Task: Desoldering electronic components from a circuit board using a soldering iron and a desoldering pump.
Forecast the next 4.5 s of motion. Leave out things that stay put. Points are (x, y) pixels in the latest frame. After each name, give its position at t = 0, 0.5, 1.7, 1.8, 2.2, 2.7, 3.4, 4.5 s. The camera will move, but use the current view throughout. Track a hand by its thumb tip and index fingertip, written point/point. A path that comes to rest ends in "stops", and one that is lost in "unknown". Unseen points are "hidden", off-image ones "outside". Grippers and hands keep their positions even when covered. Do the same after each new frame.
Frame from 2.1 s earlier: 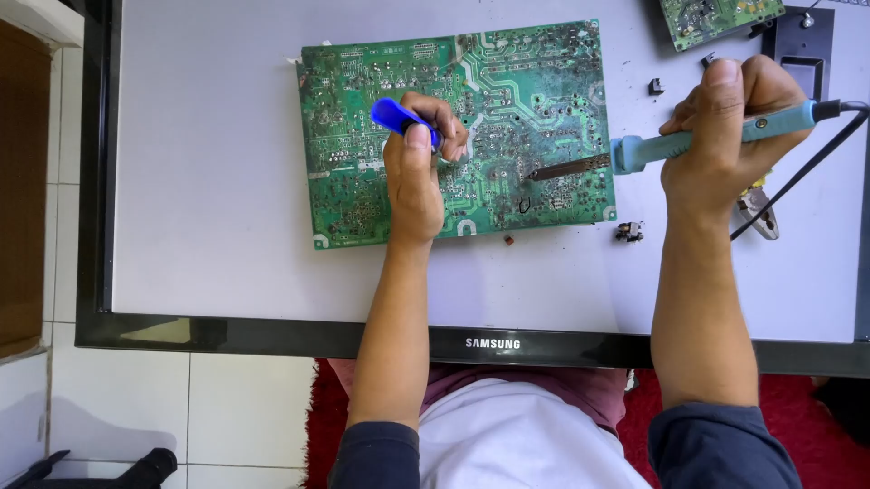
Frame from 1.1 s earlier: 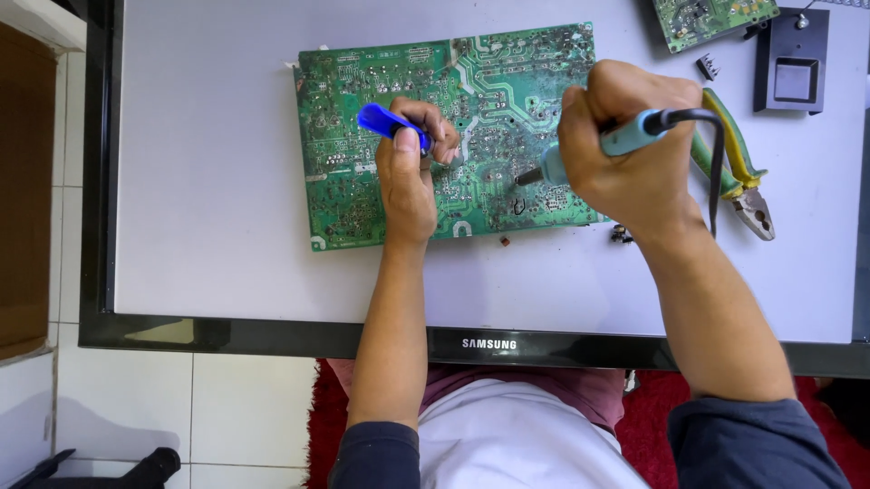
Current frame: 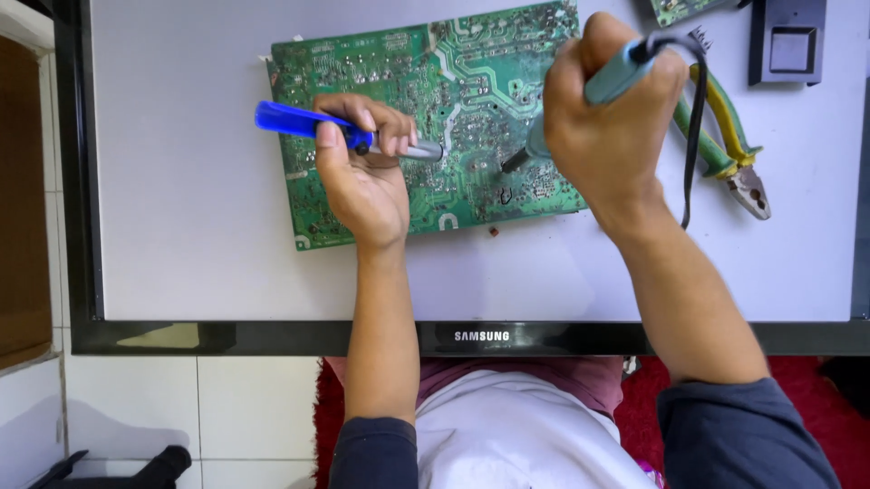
light blue soldering iron: (571, 111) (606, 120) (644, 150) (638, 149) (633, 144) (559, 121) (615, 162) (681, 177)
blue and silver desoldering pump: (357, 136) (426, 138) (384, 134) (394, 145) (403, 150) (394, 126) (377, 134) (480, 146)
left hand: (330, 126)/(366, 131) (414, 126)/(438, 134) (405, 126)/(405, 124) (385, 160)/(418, 153) (403, 145)/(430, 172) (396, 118)/(422, 127) (363, 125)/(394, 133) (513, 159)/(509, 146)
right hand: (573, 41)/(617, 100) (640, 47)/(663, 101) (687, 81)/(688, 135) (680, 80)/(683, 136) (669, 72)/(682, 130) (530, 53)/(589, 106) (664, 86)/(658, 149) (723, 120)/(734, 174)

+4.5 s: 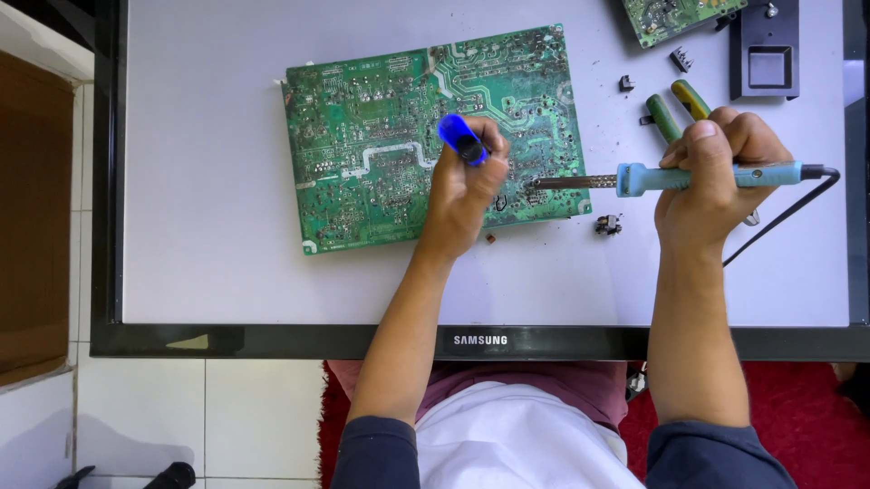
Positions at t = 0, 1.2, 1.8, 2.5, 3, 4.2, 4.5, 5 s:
light blue soldering iron: (666, 179) (604, 155) (628, 131) (619, 159) (601, 157) (582, 156) (539, 149) (563, 168)
blue and silver desoldering pump: (472, 149) (404, 129) (387, 133) (385, 137) (385, 136) (386, 135) (379, 135) (396, 137)
left hand: (502, 160)/(500, 150) (406, 125)/(434, 139) (381, 122)/(407, 134) (376, 127)/(407, 139) (379, 127)/(410, 138) (378, 125)/(409, 135) (369, 124)/(400, 135) (384, 126)/(410, 139)
right hand: (702, 124)/(716, 175) (602, 122)/(652, 158) (650, 95)/(677, 118) (650, 104)/(669, 153) (620, 93)/(640, 152) (588, 97)/(632, 151) (524, 92)/(576, 134) (550, 116)/(598, 162)

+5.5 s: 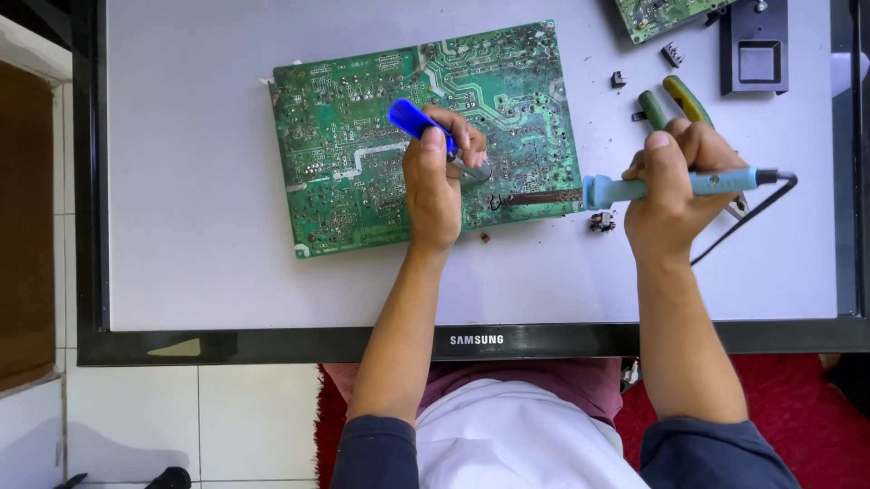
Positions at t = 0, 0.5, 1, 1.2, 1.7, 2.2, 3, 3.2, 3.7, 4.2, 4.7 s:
light blue soldering iron: (628, 190) (667, 194) (623, 157) (620, 155) (572, 84) (550, 110) (616, 142) (610, 149) (614, 163) (639, 158) (630, 154)
blue and silver desoldering pump: (443, 143) (473, 140) (381, 158) (375, 153) (388, 131) (357, 141) (382, 142) stops
left hand: (438, 133)/(464, 145) (504, 148)/(506, 145) (334, 178)/(399, 176) (333, 149)/(393, 171) (389, 121)/(410, 131) (343, 131)/(365, 138) (380, 136)/(403, 142) stops
right hand: (661, 135)/(676, 185) (714, 135)/(713, 186) (667, 102)/(664, 149) (663, 98)/(664, 145) (576, 9)/(582, 58) (555, 33)/(574, 94) (656, 77)/(657, 128) (646, 85)/(656, 142) (653, 103)/(652, 151) (693, 103)/(687, 148) (684, 94)/(680, 144)

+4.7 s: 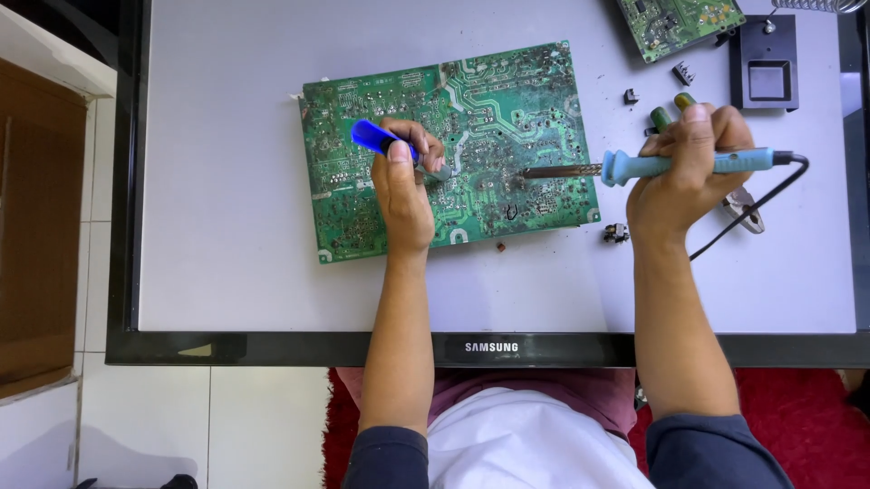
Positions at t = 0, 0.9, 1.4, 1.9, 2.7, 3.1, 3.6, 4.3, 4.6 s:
light blue soldering iron: (646, 167) (638, 164) (634, 159) (591, 175) (572, 197) (638, 207) (650, 191) (633, 166) (633, 165)
blue and silver desoldering pump: (404, 151) (403, 149) (402, 150) (402, 148) (425, 150) (453, 152) (492, 152) (424, 172) (431, 138)
left hand: (403, 144)/(424, 151) (404, 144)/(425, 148) (402, 144)/(425, 151) (404, 143)/(426, 149) (415, 142)/(438, 151) (453, 144)/(472, 153) (527, 157)/(523, 152) (405, 180)/(441, 192) (434, 139)/(457, 146)
right hand: (698, 110)/(695, 157) (685, 110)/(680, 156) (678, 102)/(678, 148) (577, 138)/(630, 172) (556, 153)/(608, 191) (659, 162)/(672, 210) (677, 139)/(692, 189) (672, 105)/(672, 156) (668, 102)/(670, 155)

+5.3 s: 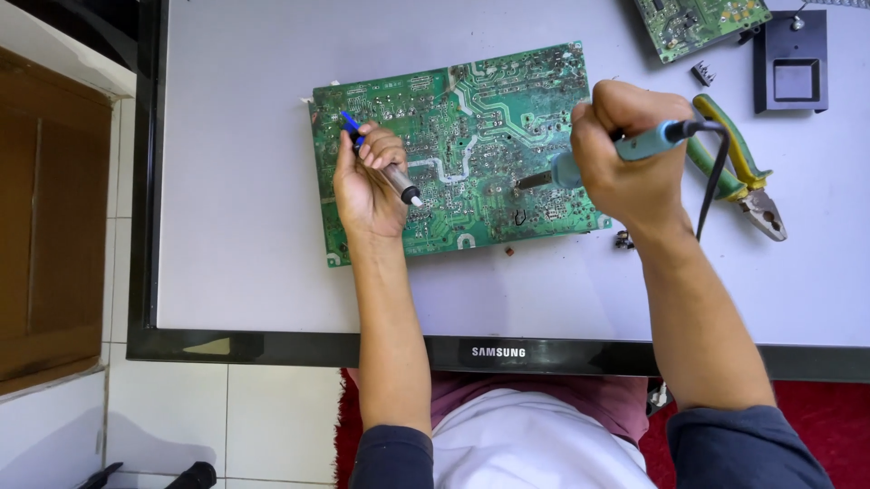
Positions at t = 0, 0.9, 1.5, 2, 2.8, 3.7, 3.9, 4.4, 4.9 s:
light blue soldering iron: (601, 158) (611, 179) (612, 163) (597, 156) (682, 178) (648, 161) (640, 163) (640, 193) (608, 275)
blue and silver desoldering pump: (381, 162) (350, 161) (394, 144) (386, 148) (469, 163) (429, 157) (398, 161) (416, 162) (390, 164)
left hand: (348, 132)/(359, 135) (265, 180)/(352, 168) (388, 137)/(414, 135) (373, 140)/(404, 146) (463, 156)/(492, 168) (454, 148)/(455, 141) (390, 174)/(414, 164) (419, 155)/(435, 176) (373, 155)/(407, 164)
right hand: (583, 110)/(635, 153) (616, 119)/(648, 180) (622, 94)/(643, 159) (588, 84)/(616, 150) (732, 117)/(723, 164) (707, 99)/(663, 140) (656, 117)/(644, 159) (641, 176)/(656, 197) (599, 272)/(609, 279)

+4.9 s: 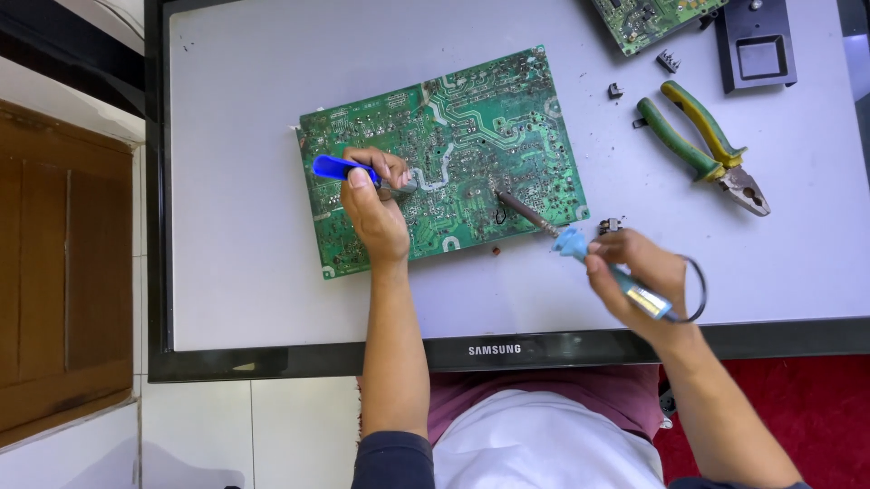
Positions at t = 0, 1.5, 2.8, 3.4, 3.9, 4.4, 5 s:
light blue soldering iron: (593, 261) (559, 285) (601, 264) (608, 258) (623, 256) (623, 249) (634, 221)
right hand: (583, 259)/(595, 266) (552, 281)/(553, 287) (616, 248)/(612, 274) (623, 245)/(621, 271) (640, 241)/(648, 273) (641, 235)/(648, 265) (644, 197)/(661, 228)

